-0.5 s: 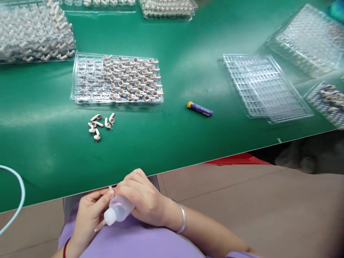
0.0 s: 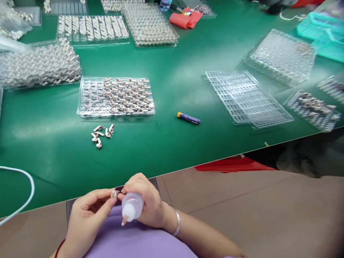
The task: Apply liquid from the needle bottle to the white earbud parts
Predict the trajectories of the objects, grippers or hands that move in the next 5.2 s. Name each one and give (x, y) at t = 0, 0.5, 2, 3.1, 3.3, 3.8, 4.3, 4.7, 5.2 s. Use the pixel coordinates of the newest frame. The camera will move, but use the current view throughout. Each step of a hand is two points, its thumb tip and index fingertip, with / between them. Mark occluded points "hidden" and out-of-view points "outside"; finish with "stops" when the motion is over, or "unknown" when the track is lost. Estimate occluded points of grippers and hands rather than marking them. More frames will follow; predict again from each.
translucent needle bottle: (132, 206) (147, 182) (159, 151) (138, 158) (135, 167) (133, 173) (133, 174) (137, 178) (137, 186)
white earbud part: (114, 194) (121, 185) (99, 97) hidden hidden hidden hidden hidden hidden
white earbud part: (98, 128) (98, 128) (98, 128) (117, 155) (119, 169) (102, 165) (104, 167) (118, 181) (122, 191)
left hand: (117, 200)/(117, 193) (114, 194)/(121, 188) (100, 98)/(101, 95) (113, 154)/(115, 150) (116, 173)/(120, 169) (92, 174)/(101, 166) (96, 176)/(105, 169) (110, 185)/(120, 180) (115, 192)/(126, 190)
right hand: (123, 198)/(126, 195) (129, 188)/(138, 177) (148, 156)/(152, 148) (121, 167)/(131, 150) (120, 175)/(127, 159) (129, 185)/(132, 166) (128, 185)/(130, 164) (123, 189)/(129, 171) (124, 200)/(127, 179)

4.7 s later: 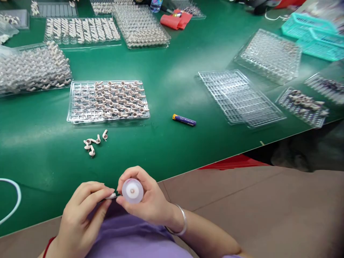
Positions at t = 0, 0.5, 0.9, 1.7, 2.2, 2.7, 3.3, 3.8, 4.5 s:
translucent needle bottle: (133, 191) (132, 200) (134, 199) (129, 193) (129, 193) (137, 197) (115, 226) stops
white earbud part: (112, 196) (116, 206) (117, 207) (97, 181) (97, 181) (100, 196) (105, 207) stops
left hand: (104, 200)/(114, 194) (109, 208)/(121, 205) (110, 207)/(121, 205) (93, 186)/(97, 179) (93, 187)/(97, 180) (96, 202)/(102, 191) (107, 212)/(114, 214) (109, 209)/(114, 213) (113, 208)/(113, 210)
right hand: (118, 204)/(123, 183) (119, 217)/(122, 192) (119, 218)/(123, 191) (126, 201)/(124, 184) (125, 201)/(123, 184) (127, 206)/(128, 184) (117, 212)/(111, 212) stops

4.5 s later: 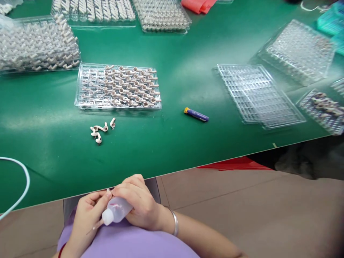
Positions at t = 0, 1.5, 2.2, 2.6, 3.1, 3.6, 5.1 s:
translucent needle bottle: (117, 209) (160, 157) (161, 154) (160, 154) (150, 151) (140, 175) (135, 184)
white earbud part: (108, 191) (103, 125) (101, 98) hidden hidden hidden hidden
white earbud part: (112, 123) (112, 123) (112, 123) (111, 118) (132, 148) (125, 179) (101, 169)
left hand: (117, 194)/(115, 196) (104, 129)/(103, 128) (102, 96)/(103, 95) (112, 120)/(104, 124) (123, 150)/(122, 149) (123, 182)/(127, 180) (96, 173)/(98, 168)
right hand: (118, 198)/(113, 197) (142, 162)/(152, 154) (144, 157)/(153, 151) (143, 157)/(153, 149) (134, 156)/(143, 145) (125, 185)/(131, 170) (132, 192)/(130, 175)

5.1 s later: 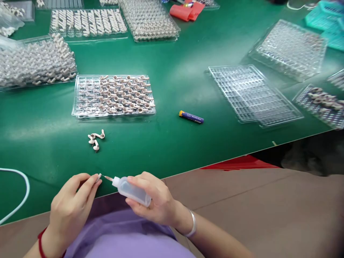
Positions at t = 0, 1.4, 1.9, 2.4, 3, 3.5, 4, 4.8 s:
translucent needle bottle: (132, 191) (121, 220) (116, 218) (116, 217) (126, 212) (160, 158) stops
white earbud part: (99, 176) (108, 202) (106, 200) (108, 199) (108, 203) (107, 166) (93, 110) hidden
left hand: (95, 180)/(97, 175) (112, 208)/(116, 207) (113, 205)/(116, 206) (115, 206)/(115, 204) (114, 209)/(114, 209) (109, 169)/(107, 167) (91, 109)/(94, 110) (105, 136)/(97, 140)
right hand: (130, 199)/(127, 181) (120, 210)/(114, 202) (119, 208)/(111, 205) (119, 206)/(111, 204) (121, 209)/(119, 200) (142, 166)/(150, 154) (142, 165)/(149, 152) (141, 164)/(149, 152)

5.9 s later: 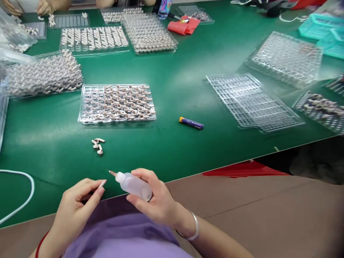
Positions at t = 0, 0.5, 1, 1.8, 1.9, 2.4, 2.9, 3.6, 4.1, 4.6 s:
translucent needle bottle: (134, 186) (134, 195) (133, 195) (138, 193) (137, 203) (120, 221) (119, 220) (119, 220) (119, 220) (131, 221)
white earbud part: (102, 185) (102, 181) (102, 180) (104, 192) (108, 204) (111, 203) (111, 201) (111, 201) (112, 201) (111, 209)
left hand: (102, 189)/(109, 185) (97, 188)/(102, 178) (97, 188)/(104, 178) (100, 200)/(107, 189) (107, 210)/(113, 201) (115, 210)/(120, 212) (120, 209)/(118, 209) (120, 207)/(118, 210) (120, 209)/(118, 209) (113, 216)/(114, 213)
right hand: (129, 198)/(131, 175) (130, 204)/(126, 183) (129, 203)/(125, 183) (132, 204)/(133, 180) (130, 207)/(128, 186) (123, 210)/(115, 206) (123, 208)/(115, 207) (121, 209)/(115, 207) (122, 210)/(115, 206) (126, 211)/(122, 207)

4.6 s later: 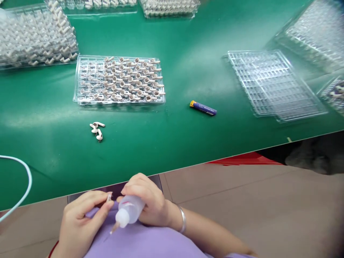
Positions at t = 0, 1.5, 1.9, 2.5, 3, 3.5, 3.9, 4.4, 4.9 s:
translucent needle bottle: (130, 209) (149, 201) (172, 154) (183, 142) (185, 142) (183, 142) (155, 155) (147, 186) (150, 194)
white earbud part: (109, 197) (111, 202) (112, 199) (88, 80) (89, 84) hidden hidden hidden hidden
white earbud part: (99, 125) (99, 125) (99, 125) (99, 125) (99, 125) (95, 125) (107, 133) (120, 184) (124, 192)
left hand: (111, 203)/(113, 199) (109, 203)/(112, 203) (111, 203)/(114, 201) (85, 81)/(91, 82) (91, 85)/(92, 86) (95, 124)/(92, 126) (102, 133)/(104, 129) (115, 179)/(124, 176) (114, 187)/(128, 187)
right hand: (125, 199)/(121, 195) (129, 201)/(136, 186) (154, 154)/(163, 145) (165, 144)/(173, 136) (166, 143)/(175, 138) (165, 142)/(175, 139) (136, 157)/(144, 148) (123, 185)/(130, 178) (126, 199)/(130, 190)

